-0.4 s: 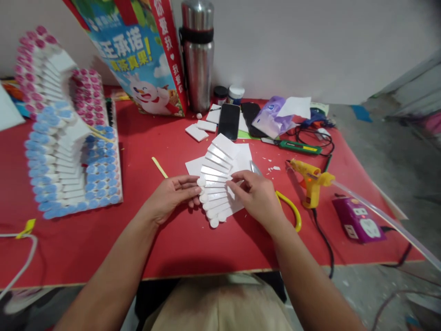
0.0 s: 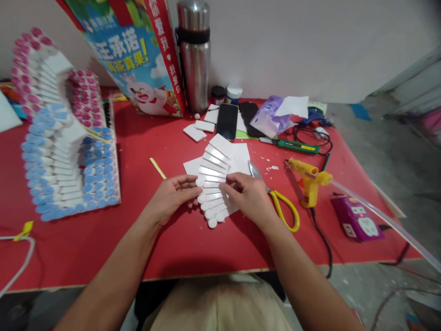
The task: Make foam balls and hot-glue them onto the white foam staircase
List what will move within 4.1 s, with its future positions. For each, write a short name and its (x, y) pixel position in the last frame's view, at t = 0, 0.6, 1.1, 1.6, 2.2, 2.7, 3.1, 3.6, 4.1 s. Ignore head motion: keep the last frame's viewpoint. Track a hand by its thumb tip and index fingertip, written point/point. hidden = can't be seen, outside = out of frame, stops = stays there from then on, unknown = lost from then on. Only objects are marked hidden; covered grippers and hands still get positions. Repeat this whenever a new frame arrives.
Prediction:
left hand: (204, 189)/(198, 179) (206, 188)/(215, 187) (209, 195)/(213, 186) (200, 189)/(199, 179) (200, 189)/(200, 183) (200, 181)/(201, 195) (201, 181)/(203, 192) (200, 189)/(200, 183) (204, 193)/(196, 182)
right hand: (223, 184)/(223, 183) (231, 180)/(232, 178) (228, 182)/(230, 180) (222, 184)/(225, 178) (221, 184)/(224, 182) (220, 184)/(223, 182) (221, 185)/(223, 182) (208, 186)/(195, 183) (202, 189)/(198, 188)

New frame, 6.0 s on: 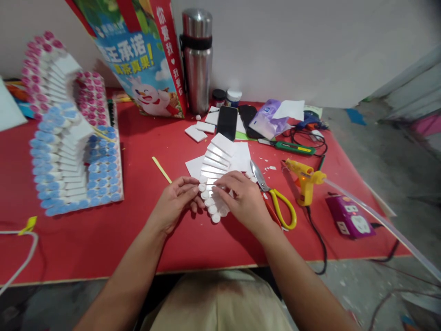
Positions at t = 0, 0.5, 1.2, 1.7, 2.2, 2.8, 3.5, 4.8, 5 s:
yellow hot glue gun: (306, 176) (306, 176) (306, 176) (306, 176) (306, 176) (306, 176) (313, 175) (266, 176) (268, 176)
small white foam ball: (249, 175) (249, 175) (249, 175) (249, 175) (249, 175) (248, 176) (246, 179) (210, 163) (209, 162)
left hand: (204, 188)/(197, 183) (205, 186)/(198, 182) (206, 187)/(198, 183) (197, 181)/(190, 178) (204, 170)/(202, 174) (255, 181)/(256, 186) (256, 181)/(255, 174) (210, 164)/(209, 157) (209, 164)/(208, 156)
right hand: (216, 187)/(212, 188) (206, 181)/(199, 181) (202, 182)/(201, 187) unknown

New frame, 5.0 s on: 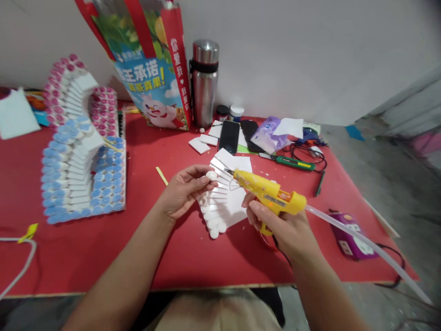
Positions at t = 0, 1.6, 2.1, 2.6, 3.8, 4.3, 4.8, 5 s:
small white foam ball: (212, 176) hidden hidden hidden (222, 176) stops
left hand: (212, 179)/(211, 170) (319, 250)/(345, 271) (313, 248)/(325, 261) (244, 180)/(254, 177) (223, 180)/(223, 170) stops

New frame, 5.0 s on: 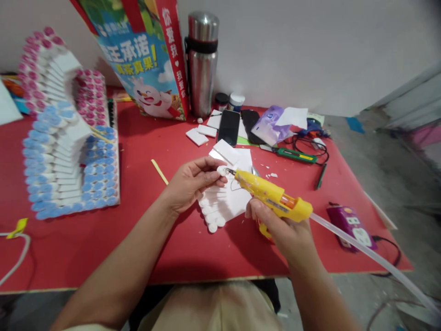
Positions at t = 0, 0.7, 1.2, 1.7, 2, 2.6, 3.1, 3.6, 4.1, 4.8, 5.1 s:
yellow hot glue gun: (273, 197) (270, 200) (276, 199) (305, 187) stops
small white foam ball: (222, 170) (221, 169) (222, 171) (214, 161) (205, 161) (201, 167) (214, 193) (216, 209) (219, 181) (206, 175) (204, 175)
left hand: (224, 174)/(222, 165) (224, 173)/(222, 164) (224, 174)/(221, 165) (215, 165)/(212, 157) (206, 166)/(204, 156) (202, 172)/(209, 155) (213, 198)/(223, 161) (218, 220)/(236, 174) (195, 166)/(196, 160) (204, 169)/(204, 174) (205, 168)/(206, 175)
right hand: (251, 200)/(255, 214) (249, 203)/(253, 219) (253, 201)/(253, 215) (284, 188)/(282, 186) (295, 188)/(297, 191) (302, 218)/(319, 210) (235, 198)/(216, 187) (221, 213)/(212, 214) (217, 188)/(222, 181) (208, 178)/(208, 176) (209, 179)/(208, 178)

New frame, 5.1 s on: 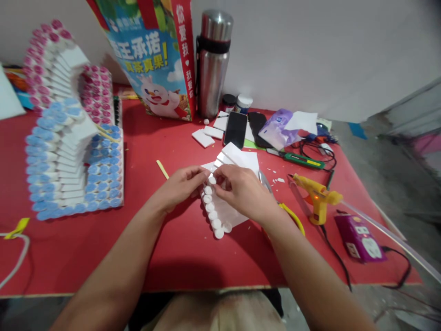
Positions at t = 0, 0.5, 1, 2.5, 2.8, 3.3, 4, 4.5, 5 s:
left hand: (214, 172)/(213, 179) (216, 178)/(215, 177) (210, 183)/(204, 185) (213, 191)/(206, 189) (212, 185)/(204, 186) (213, 178)/(206, 181) (214, 190)/(204, 187) (212, 187)/(203, 183) (216, 180)/(204, 178)
right hand: (216, 183)/(216, 182) (220, 186)/(212, 175) (216, 188)/(205, 181) (218, 187)/(211, 181) (230, 186)/(225, 177) (215, 184)/(211, 183) (214, 185)/(211, 184) (216, 186)/(212, 181) (222, 203)/(214, 194)

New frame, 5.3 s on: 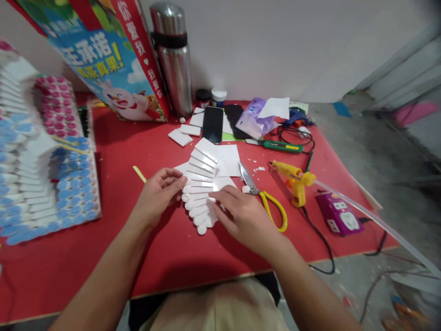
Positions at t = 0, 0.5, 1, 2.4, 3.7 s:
yellow hot glue gun: (295, 177) (295, 177) (295, 177) (304, 189) (283, 206)
small white foam ball: (246, 189) (246, 189) hidden (218, 181) (223, 183)
left hand: (190, 177)/(181, 176) (247, 194)/(250, 192) (246, 195)/(250, 197) (223, 185)/(220, 175) (228, 185)/(224, 179)
right hand: (216, 204)/(209, 200) (270, 203)/(268, 208) (304, 200)/(305, 206) (277, 192)/(270, 188) (262, 210)/(267, 230)

